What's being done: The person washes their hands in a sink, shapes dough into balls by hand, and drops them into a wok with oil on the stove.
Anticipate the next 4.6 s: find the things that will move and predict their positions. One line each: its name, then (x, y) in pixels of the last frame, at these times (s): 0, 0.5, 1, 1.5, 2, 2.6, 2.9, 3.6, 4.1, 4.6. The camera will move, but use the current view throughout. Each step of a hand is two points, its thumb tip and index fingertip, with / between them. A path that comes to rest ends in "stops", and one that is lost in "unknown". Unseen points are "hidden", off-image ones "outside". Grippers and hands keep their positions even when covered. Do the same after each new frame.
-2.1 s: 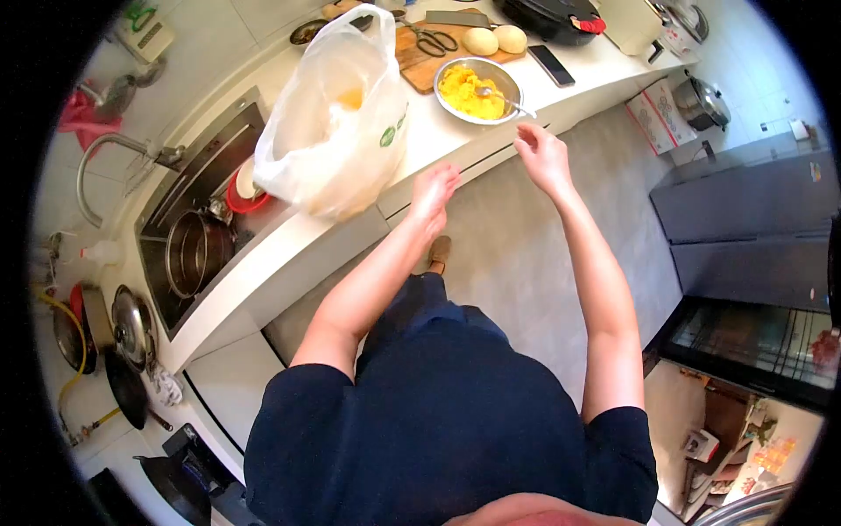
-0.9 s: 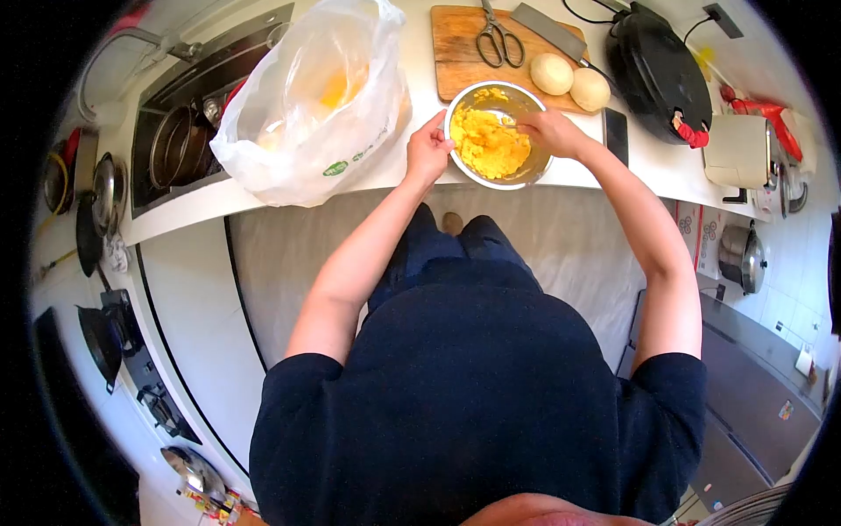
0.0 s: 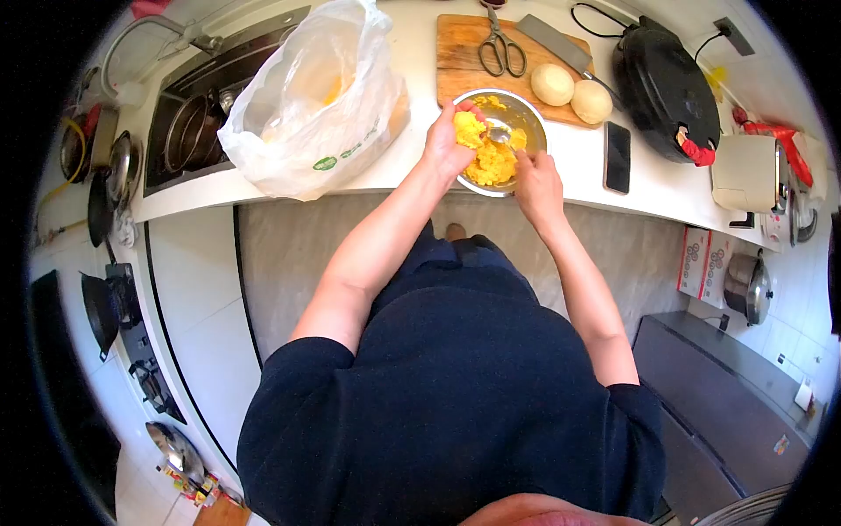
metal spoon: (510, 142) hidden hidden hidden hidden hidden hidden hidden (445, 224) (445, 224)
yellow dough patty: (468, 129) (475, 128) (484, 125) (517, 123) (519, 124) (521, 126) (523, 127) (515, 151) (179, 301) (152, 369)
left hand: (443, 103)/(469, 105) (450, 98)/(479, 103) (468, 97)/(492, 95) (473, 87)/(500, 85) (484, 90)/(505, 84) (475, 88)/(506, 86) (501, 82)/(518, 92) (518, 168)/(485, 100) (178, 311)/(176, 265) (142, 385)/(138, 357)
right hand: (523, 167)/(524, 148) (477, 146)/(482, 123) (496, 122)/(501, 98) (552, 113)/(510, 91) (509, 136)/(514, 96) (498, 151)/(500, 102) (567, 124)/(524, 98) (586, 156)/(509, 115) (209, 360)/(180, 310) (138, 359)/(141, 356)

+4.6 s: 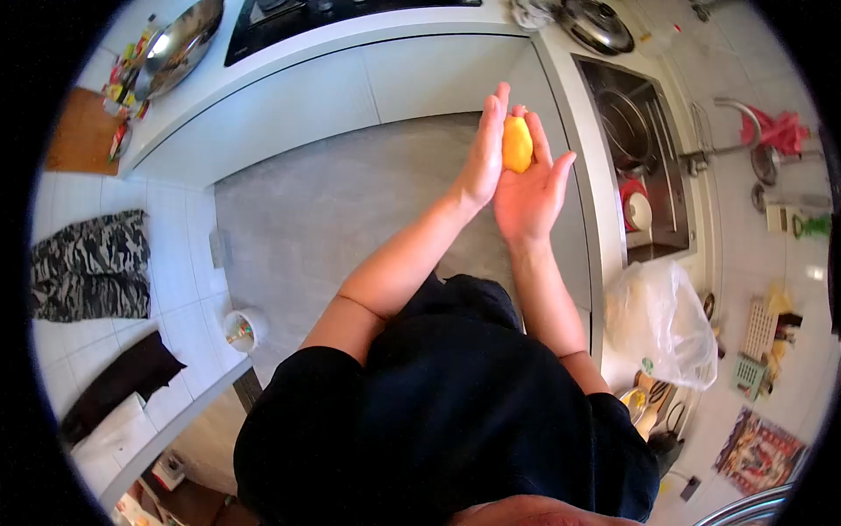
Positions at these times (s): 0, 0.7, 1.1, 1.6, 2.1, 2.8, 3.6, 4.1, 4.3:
yellow dough patty: (516, 143) outside outside outside outside hidden hidden hidden hidden
left hand: (497, 107)/(509, 89) outside outside outside (332, 1)/outside outside (593, 393)/(602, 391) (620, 399)/(620, 395) (619, 398)/(620, 394)
right hand: (575, 155)/(531, 115) outside outside outside outside outside (603, 437)/(607, 437) (604, 407)/(605, 408) (612, 409)/(610, 409)

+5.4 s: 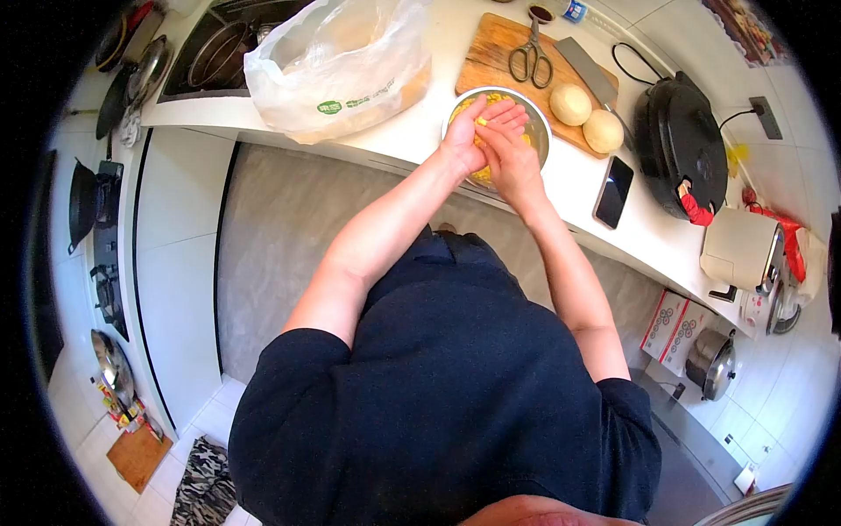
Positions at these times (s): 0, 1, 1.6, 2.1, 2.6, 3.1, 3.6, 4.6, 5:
yellow dough patty: (481, 125) (506, 128) (485, 124) (518, 132) (528, 138) (517, 126) (491, 135) (382, 153) (176, 211)
left hand: (481, 98)/(514, 102) (493, 79)/(504, 93) (468, 88)/(504, 90) (514, 99)/(512, 87) (539, 154)/(524, 106) (493, 109)/(508, 97) (442, 98)/(512, 101) (300, 139)/(389, 100) (128, 266)/(151, 208)
right hand: (486, 142)/(483, 127) (534, 119)/(508, 103) (549, 121)/(523, 98) (542, 119)/(511, 100) (562, 123)/(516, 104) (570, 131)/(530, 100) (486, 152)/(492, 107) (387, 192)/(399, 112) (172, 196)/(164, 189)

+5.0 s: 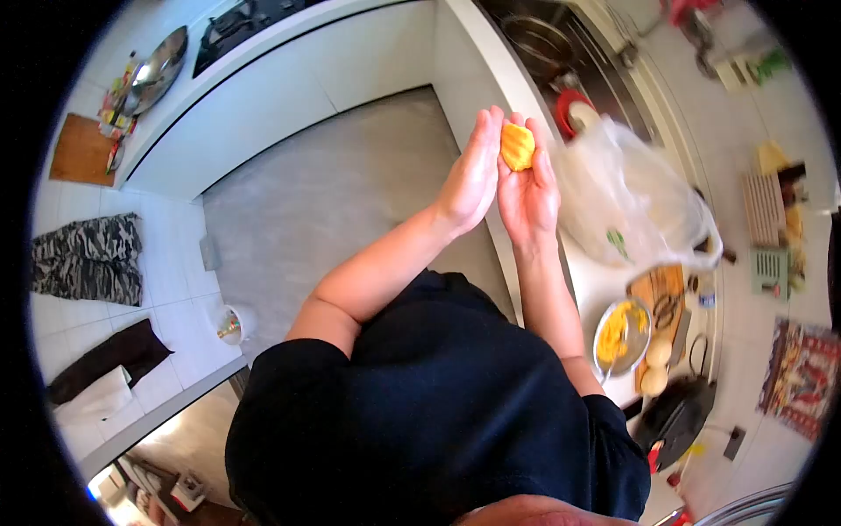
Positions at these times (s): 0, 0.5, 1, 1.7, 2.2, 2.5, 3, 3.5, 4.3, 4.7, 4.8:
yellow dough patty: (516, 146) (317, 24) outside outside outside hidden hidden hidden hidden hidden hidden
left hand: (479, 111)/(512, 109) (321, 27)/(302, 7) (243, 44)/(232, 51) (253, 42)/(240, 53) (252, 54)/(239, 64) (251, 59)/(242, 63) (331, 51)/(335, 44) (531, 269)/(545, 263) (603, 317)/(604, 312) (611, 312)/(613, 297) (625, 311)/(626, 296)
right hand: (546, 145)/(529, 118) (323, 12)/(313, 16) outside outside outside outside outside (616, 371)/(625, 360) (609, 333)/(616, 326) (624, 342)/(632, 335) (626, 343)/(633, 338)

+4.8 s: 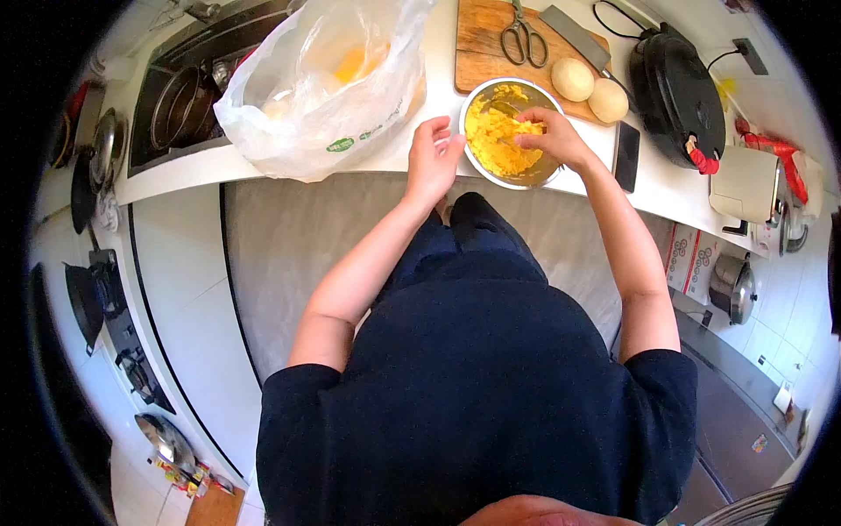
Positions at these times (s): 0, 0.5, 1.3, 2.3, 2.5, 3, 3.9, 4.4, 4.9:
yellow dough patty: (528, 130) (511, 133) (529, 133) (539, 145) (547, 135) (553, 135) (539, 135) (537, 133) (534, 130)
left hand: (463, 137)/(448, 121) (500, 101)/(530, 107) (513, 104)/(521, 103) (531, 143)/(531, 128) (518, 143)/(518, 121) (524, 109)/(536, 111) (526, 110)/(525, 93) (571, 146)/(543, 98) (508, 95)/(533, 88)
right hand: (517, 143)/(519, 125) (530, 153)/(524, 126) (543, 127)/(527, 110) (538, 133)/(524, 127) (546, 125)/(535, 120) (554, 124)/(524, 110) (560, 116)/(529, 101) (548, 122)/(528, 105) (594, 123)/(540, 92)

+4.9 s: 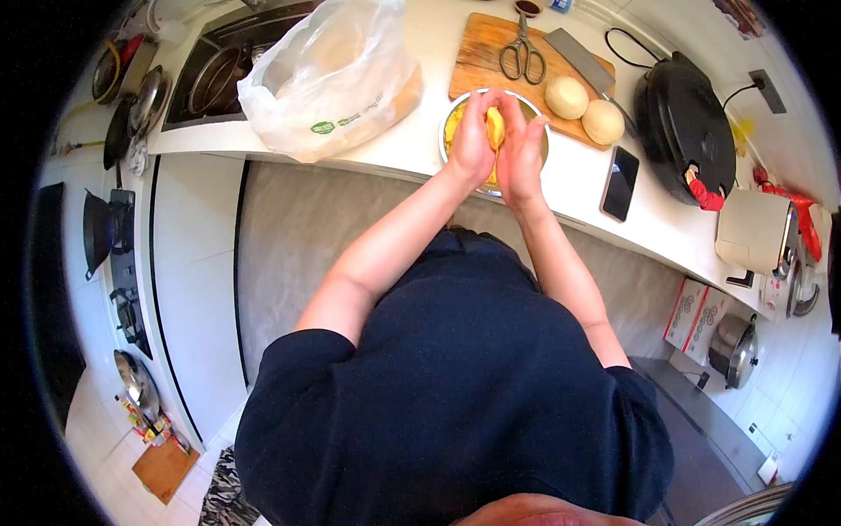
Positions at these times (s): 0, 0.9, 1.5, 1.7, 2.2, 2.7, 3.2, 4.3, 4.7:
yellow dough patty: (494, 128) (512, 143) (217, 230) (164, 254) (133, 281) (69, 236) (88, 254) hidden hidden
left hand: (470, 94)/(503, 91) (527, 152)/(498, 98) (190, 234)/(214, 179) (150, 265)/(162, 231) (122, 309)/(127, 308) (136, 315)/(143, 326) (147, 316)/(156, 331) (157, 282)/(157, 278) (202, 230)/(206, 220)
right hand: (548, 118)/(504, 93) (572, 137)/(505, 112) (217, 269)/(206, 205) (149, 259)/(150, 241) (126, 275)/(129, 279) (72, 238)/(68, 239) (88, 252)/(86, 256) (65, 171)/(62, 169) (252, 33)/(264, 11)

